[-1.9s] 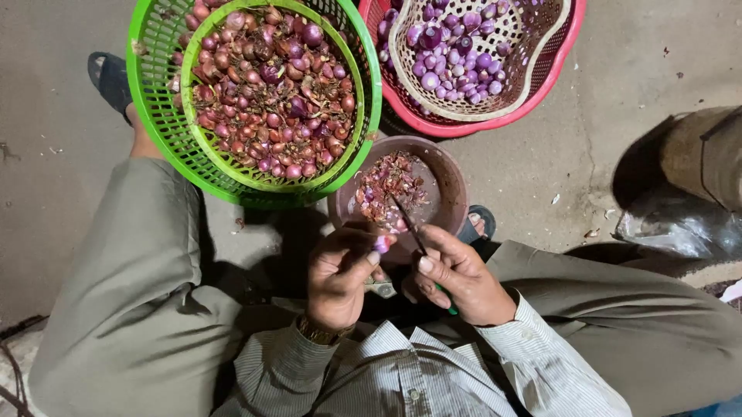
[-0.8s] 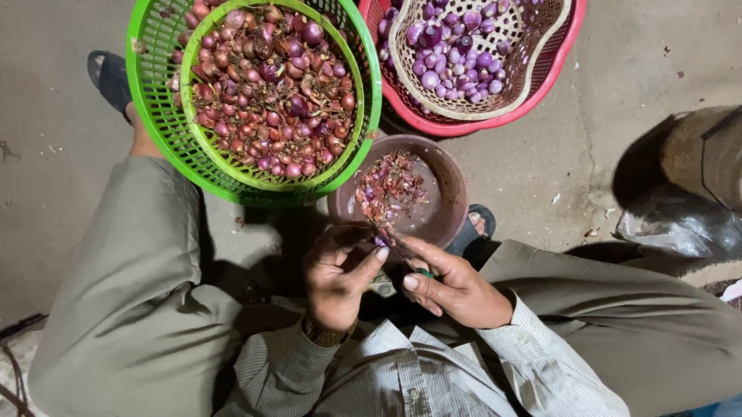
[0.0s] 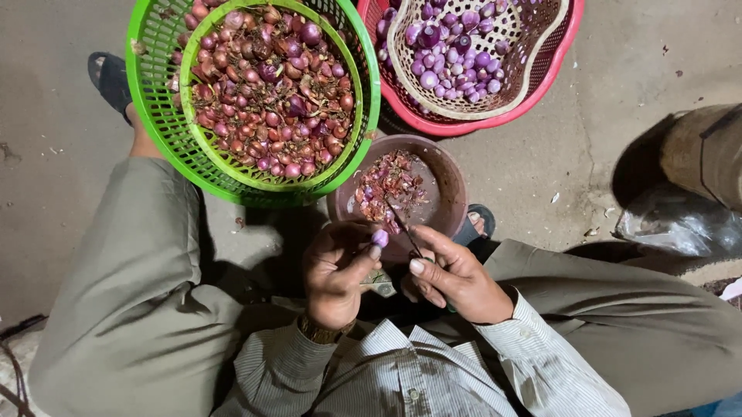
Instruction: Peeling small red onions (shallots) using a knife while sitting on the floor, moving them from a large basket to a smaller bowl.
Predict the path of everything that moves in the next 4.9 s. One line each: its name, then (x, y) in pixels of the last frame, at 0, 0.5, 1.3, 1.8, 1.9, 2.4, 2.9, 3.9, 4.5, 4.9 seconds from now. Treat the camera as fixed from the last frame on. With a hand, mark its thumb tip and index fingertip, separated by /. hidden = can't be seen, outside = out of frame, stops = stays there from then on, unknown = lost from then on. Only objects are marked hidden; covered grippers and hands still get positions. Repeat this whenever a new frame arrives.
green-handled knife: (417, 253) (422, 241) (409, 233) (412, 237) (414, 237) (420, 241) (417, 261) (408, 255) (427, 248) (416, 264)
round deep purple shallot: hidden hidden hidden hidden hidden (324, 157) (379, 227) (384, 243) (382, 230) (381, 232)
left hand: (379, 249)/(368, 231) (376, 233)/(370, 219) (303, 120)/(299, 102) (310, 127)/(310, 102) (311, 128)/(310, 106) (331, 168)/(314, 141) (385, 244)/(373, 213) (384, 239)/(380, 218) (387, 238)/(376, 210) (343, 225)/(360, 214)
right hand: (418, 266)/(409, 225) (419, 246)/(412, 206) (408, 251)/(408, 206) (407, 252)/(403, 211) (411, 252)/(408, 211) (427, 245)/(410, 214) (420, 264)/(409, 217) (415, 269)/(401, 229) (424, 250)/(414, 212) (414, 279)/(406, 224)

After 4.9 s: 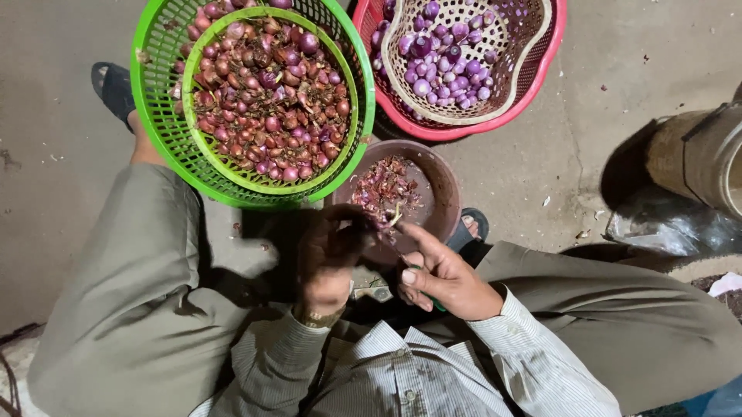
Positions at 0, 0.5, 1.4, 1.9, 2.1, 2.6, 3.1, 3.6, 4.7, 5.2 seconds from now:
green-handled knife: (408, 262) (406, 257) (416, 246) (413, 259) (415, 256) (407, 255) (407, 254) (411, 251) (415, 259) (410, 259)
left hand: (336, 224)/(352, 212) (394, 242)/(373, 226) (370, 235)/(367, 205) (375, 238)/(370, 218) (375, 238)/(369, 221) (380, 238)/(364, 224) (381, 236)/(366, 225) (382, 248)/(371, 223) (387, 243)/(376, 217) (381, 242)/(374, 217)
right hand: (407, 276)/(398, 222) (407, 272)/(395, 227) (421, 247)/(406, 217) (420, 262)/(403, 216) (420, 255)/(407, 216) (411, 265)/(396, 226) (410, 270)/(396, 230) (415, 258)/(403, 227) (413, 267)/(399, 210) (418, 267)/(403, 220)

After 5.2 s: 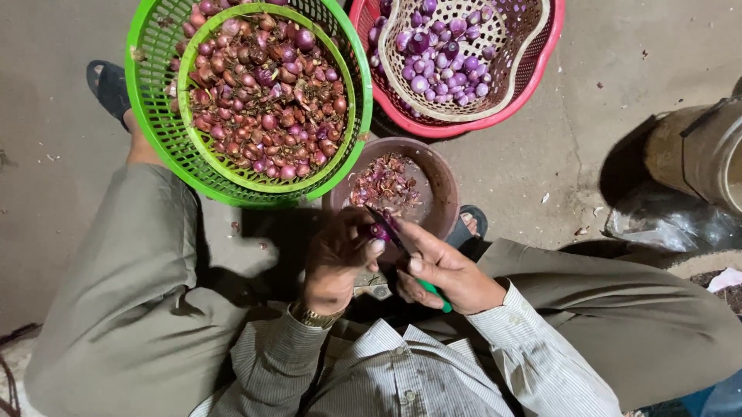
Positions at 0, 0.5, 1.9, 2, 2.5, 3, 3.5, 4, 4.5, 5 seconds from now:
green-handled knife: (408, 257) (409, 256) (423, 225) (426, 226) (410, 230) (408, 233) (430, 230) (441, 225) (420, 239) (418, 266)
small sprouted shallot: hidden hidden hidden hidden hidden (321, 170) (354, 212) (356, 232) (375, 233) (368, 231)
left hand: (379, 241)/(371, 216) (378, 242)/(371, 217) (283, 91)/(277, 81) (281, 95)/(275, 78) (288, 106)/(277, 84) (328, 177)/(319, 162) (361, 217)/(364, 207) (378, 235)/(369, 228) (390, 235)/(387, 227) (381, 240)/(373, 228)
right hand: (415, 265)/(400, 218) (415, 264)/(403, 219) (394, 244)/(407, 243) (396, 238)/(407, 245) (399, 242)/(407, 196) (412, 236)/(399, 207) (411, 238)/(404, 222) (424, 224)/(417, 236) (412, 238)/(402, 204) (417, 260)/(402, 221)

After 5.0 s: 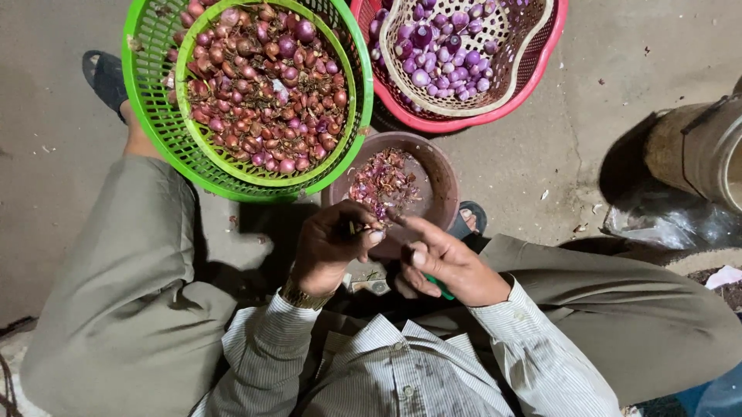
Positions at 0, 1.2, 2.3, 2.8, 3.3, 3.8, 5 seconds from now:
green-handled knife: (417, 262) (416, 241) (414, 242) (415, 244) (421, 243) (421, 233) (417, 246)
left hand: (381, 236)/(372, 224) (381, 224)/(372, 214) (375, 217)/(376, 215) (375, 225)/(369, 222) (379, 223)/(380, 203) (378, 223)/(378, 208) (370, 226)/(368, 217)
right hand: (416, 256)/(401, 216) (417, 240)/(407, 214) (413, 246)/(404, 221) (412, 253)/(402, 223) (425, 252)/(417, 216) (422, 237)/(415, 196) (421, 257)/(408, 213)

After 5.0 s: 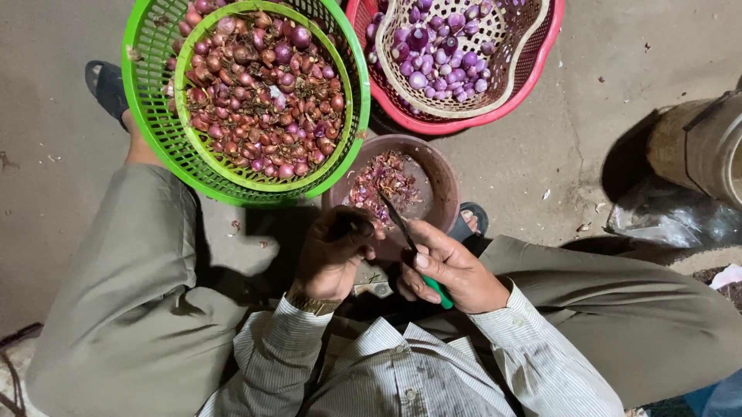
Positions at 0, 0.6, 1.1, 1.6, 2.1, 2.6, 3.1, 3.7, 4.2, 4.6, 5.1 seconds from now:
small sprouted shallot: (361, 228) (372, 239) (371, 236) (379, 233) (376, 231) (371, 234) (376, 231) (376, 230) (366, 232) (375, 231) (400, 185)
left hand: (367, 230)/(365, 221) (383, 240)/(375, 230) (384, 241)/(371, 235) (382, 236)/(378, 226) (382, 234)/(380, 221) (380, 236)/(370, 228) (384, 233)/(376, 223) (386, 236)/(372, 223) (378, 231)/(373, 221) (390, 236)/(374, 228) (409, 178)/(396, 181)
right hand: (418, 260)/(405, 216) (412, 268)/(396, 227) (407, 274)/(393, 227) (414, 263)/(402, 230) (415, 259)/(408, 226) (409, 275)/(398, 224) (414, 258)/(405, 219) (406, 266)/(394, 226) (417, 254)/(411, 214) (409, 267)/(398, 225) (419, 227)/(413, 200)

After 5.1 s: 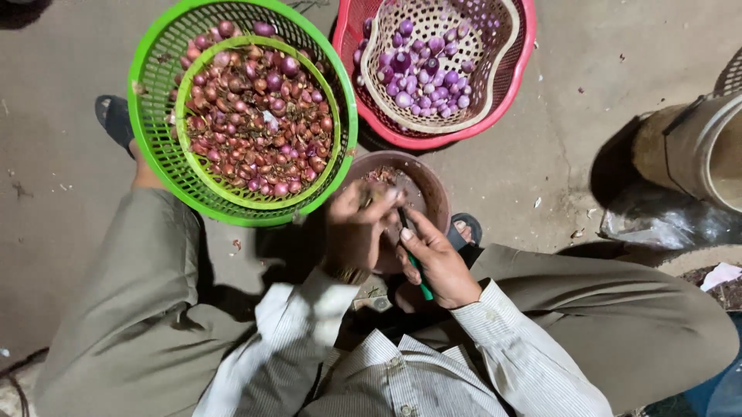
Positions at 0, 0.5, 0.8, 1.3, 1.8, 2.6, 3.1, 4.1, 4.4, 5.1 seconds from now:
green-handled knife: (412, 249) (406, 239) (395, 252) (393, 255) (395, 249) (410, 237) (394, 253) (406, 255) (401, 249) (398, 255)
reddish shallot with pale stem: hidden (379, 212) (364, 223) (370, 223) (368, 232) (363, 226) (364, 231) (375, 232) (363, 223) (371, 228)
left hand: (396, 187)/(385, 190) (372, 214)/(369, 199) (353, 219)/(347, 196) (368, 240)/(355, 217) (387, 240)/(365, 224) (371, 238)/(360, 209) (378, 240)/(356, 219) (379, 250)/(363, 225) (351, 223)/(355, 211) (372, 240)/(358, 225)
right hand: (409, 234)/(403, 208) (405, 240)/(398, 208) (399, 259)/(387, 224) (398, 269)/(387, 224) (399, 260)/(387, 225) (412, 240)/(403, 210) (396, 266)/(388, 219) (399, 249)/(393, 218) (398, 247)/(403, 203) (400, 266)/(387, 223)

